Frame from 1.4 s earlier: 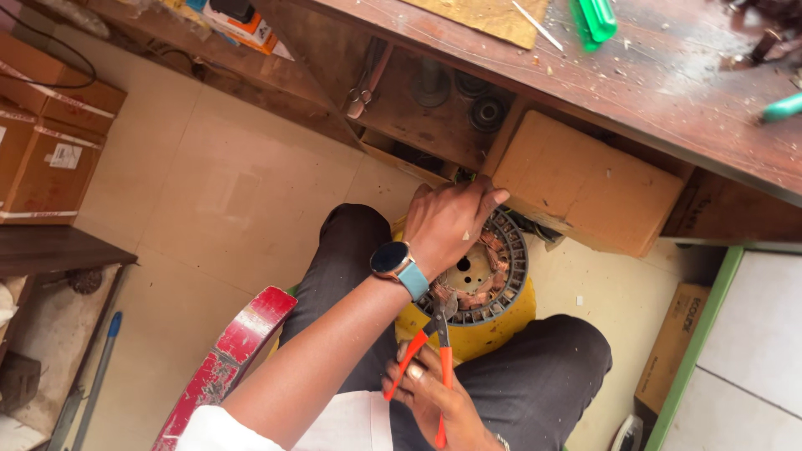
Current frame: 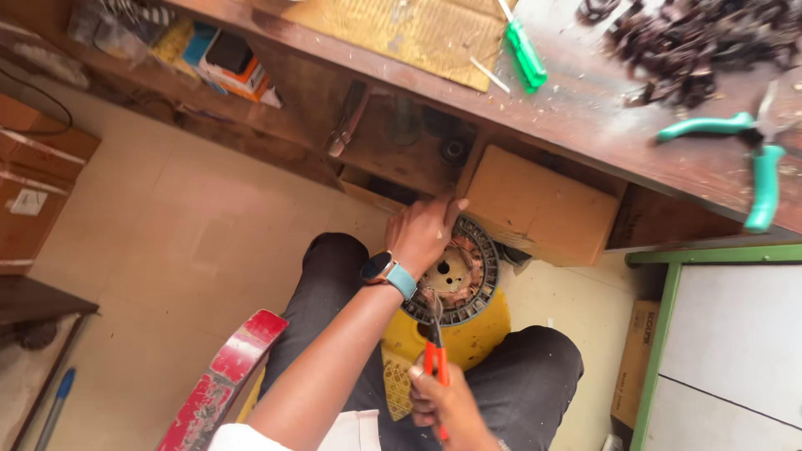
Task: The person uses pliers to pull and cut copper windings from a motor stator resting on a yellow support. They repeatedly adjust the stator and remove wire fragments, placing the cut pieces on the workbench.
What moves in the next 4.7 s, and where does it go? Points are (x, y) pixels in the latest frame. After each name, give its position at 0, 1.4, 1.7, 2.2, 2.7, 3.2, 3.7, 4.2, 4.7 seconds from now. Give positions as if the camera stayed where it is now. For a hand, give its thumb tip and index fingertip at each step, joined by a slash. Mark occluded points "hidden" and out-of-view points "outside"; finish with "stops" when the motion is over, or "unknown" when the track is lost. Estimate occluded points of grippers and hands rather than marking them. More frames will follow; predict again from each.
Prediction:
orange-handled cutting pliers: (436, 351) (519, 357) (518, 355) (469, 359) (462, 361) (460, 354) (460, 359) (449, 340) (449, 333)
motor stator with copper windings: (449, 271) (444, 282) (447, 281) (447, 281) (455, 280) (462, 276) (464, 278) (460, 281) (459, 275)
left hand: (465, 205)/(456, 200) (460, 210)/(466, 221) (430, 340)/(432, 333) (425, 348)/(430, 320) (486, 226)/(475, 214) (487, 225)/(480, 227) (488, 222)/(484, 223) (491, 243)/(488, 233) (491, 242)/(496, 229)
right hand: (417, 375)/(425, 375) (520, 375)/(533, 348) (537, 374)/(533, 339) (497, 382)/(488, 357) (488, 374)/(474, 355) (488, 374)/(473, 353) (489, 376)/(475, 355) (468, 348)/(474, 336) (474, 330)/(471, 341)

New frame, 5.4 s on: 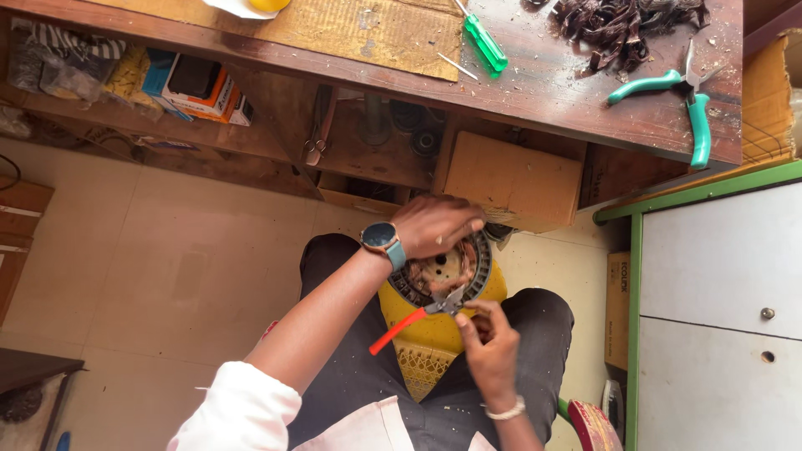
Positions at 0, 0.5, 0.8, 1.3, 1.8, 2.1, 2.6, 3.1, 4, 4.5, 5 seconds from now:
orange-handled cutting pliers: (441, 314) (443, 316) (448, 313) (443, 313) (443, 314) (441, 323) (438, 312) (438, 302) (435, 299) (432, 297) (435, 308)
motor stator with copper windings: (441, 262) (441, 259) (428, 250) (428, 250) (428, 250) (428, 250) (438, 258) (438, 251) (424, 233) stops
left hand: (478, 226)/(477, 222) (486, 235)/(477, 211) (384, 290)/(374, 285) (463, 425)/(435, 402) (462, 396)/(436, 365) (398, 261)/(392, 261) (461, 218)/(463, 204) (470, 210)/(458, 213) (442, 376)/(430, 367) (427, 193)/(404, 195) (439, 182)/(425, 191)
right hand: (458, 316)/(467, 305) (483, 323)/(459, 315) (487, 328)/(462, 315) (455, 328)/(453, 309) (437, 326)/(413, 321) (445, 330)/(417, 313) (462, 318)/(457, 286) (460, 298)/(463, 282) (445, 316)/(428, 300) (432, 314)/(411, 313) (425, 330)/(413, 323)

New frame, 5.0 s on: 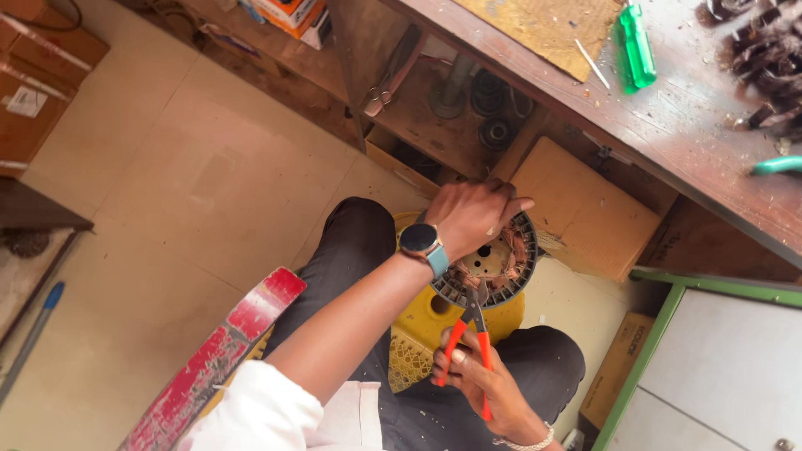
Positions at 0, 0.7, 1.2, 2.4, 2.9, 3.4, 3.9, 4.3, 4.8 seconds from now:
orange-handled cutting pliers: (469, 333) (473, 339) (505, 359) (510, 413) (466, 407) (547, 402) (543, 402) (526, 392) (464, 361)
motor stator with copper windings: (486, 253) (498, 259) (503, 262) (510, 261) (517, 286) (505, 287) (505, 287) (505, 287) (496, 285)
left hand: (525, 203)/(503, 205) (544, 215)/(520, 216) (560, 233)/(536, 226) (488, 269)/(503, 265) (488, 300)/(514, 285) (520, 416)/(531, 400) (495, 403)/(517, 382) (489, 387)/(512, 369) (530, 253)/(526, 243)
right hand: (452, 353)/(439, 338) (457, 355)/(452, 352) (488, 355)/(495, 347) (481, 408)/(454, 371) (460, 405)/(481, 368) (557, 426)/(553, 405) (532, 419)/(523, 396) (532, 429)/(540, 382) (495, 400)/(483, 359)

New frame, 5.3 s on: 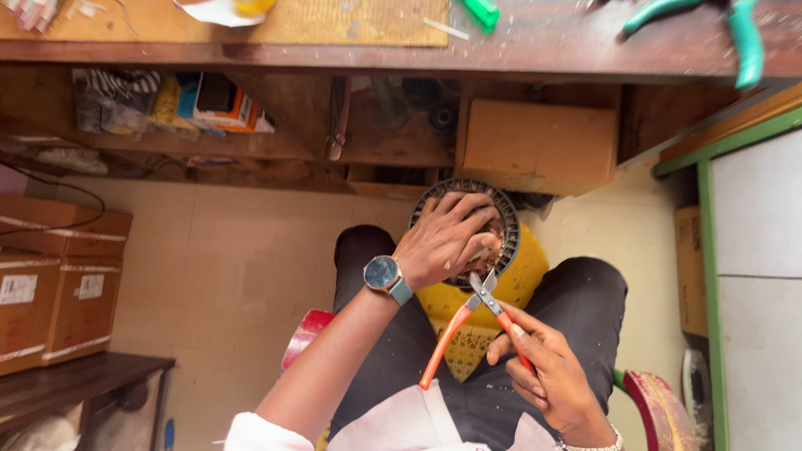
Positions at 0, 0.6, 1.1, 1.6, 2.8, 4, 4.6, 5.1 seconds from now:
orange-handled cutting pliers: (476, 316) (466, 309) (484, 296) (475, 287) (471, 277) (496, 290) (497, 275) (564, 270)
motor stator with copper windings: (466, 234) (473, 238) (476, 231) (473, 228) (448, 219) (448, 219) (472, 207) (467, 214)
left hand: (490, 238)/(494, 219) (491, 232)/(498, 220) (493, 228)/(502, 215) (491, 232)/(502, 219) (469, 361)/(467, 345) (465, 291)/(404, 249) (479, 184)/(478, 167) (490, 255)/(488, 174)
right hand: (516, 328)/(495, 309) (468, 312)/(472, 305) (509, 296)/(520, 277) (506, 289)/(505, 287) (478, 289)/(452, 279) (484, 311)/(473, 302) (494, 285)/(499, 263) (548, 268)/(530, 277)

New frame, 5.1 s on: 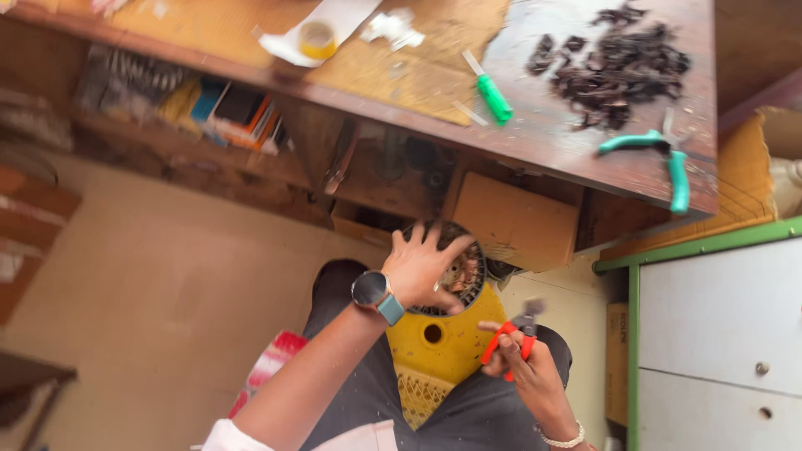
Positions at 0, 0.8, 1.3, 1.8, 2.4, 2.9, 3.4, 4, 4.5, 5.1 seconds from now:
orange-handled cutting pliers: (514, 338) (471, 315) (432, 324) (438, 345) (442, 342) (438, 339) (424, 349) (430, 336) stops
motor stator with copper windings: (445, 268) (444, 260) (436, 261) (440, 279) (448, 281) (447, 282) (442, 292) (442, 285) (437, 282) (441, 273)
left hand: (457, 309)/(470, 238) (414, 267)/(425, 257) (452, 257)/(455, 235) (471, 239)/(461, 224) (483, 244)/(461, 235) (487, 247)/(468, 237) (482, 262)/(467, 252) (483, 255)/(471, 246) (482, 259)/(470, 251) (417, 271)/(406, 271)
right hand: (501, 334)/(482, 339) (488, 342)/(483, 315) (455, 338)/(446, 317) (483, 356)/(461, 339) (471, 355)/(488, 331) (460, 342)/(461, 335) (446, 362)/(464, 344) (453, 361)/(451, 337) (455, 347)/(452, 331) (461, 350)/(453, 332)

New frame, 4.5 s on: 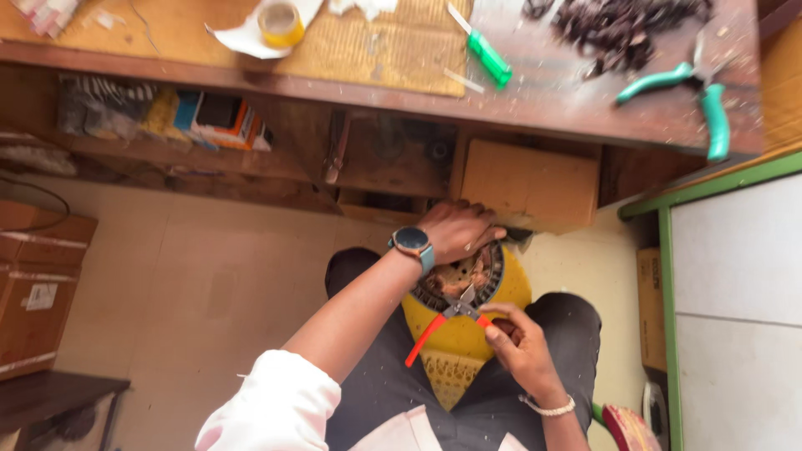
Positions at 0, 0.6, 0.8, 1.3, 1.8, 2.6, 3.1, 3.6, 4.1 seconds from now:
orange-handled cutting pliers: (456, 318) (461, 315) (463, 312) (470, 325) (476, 333) (471, 338) (475, 333) (478, 331) (485, 329)
left hand: (501, 235)/(487, 227) (433, 263)/(422, 264) (430, 378)/(415, 366) (491, 409)/(480, 390) (448, 249)/(435, 254) (494, 223)/(487, 220) (477, 382)/(427, 321) (521, 383)/(449, 339) (461, 394)/(437, 365)
right hand: (487, 329)/(481, 313) (494, 332)/(483, 314) (492, 336)/(487, 314) (471, 343)/(452, 336) (465, 357)/(450, 349) (452, 362)/(447, 360) (465, 350)/(451, 346) (473, 351)/(459, 351) (465, 341)/(469, 345)

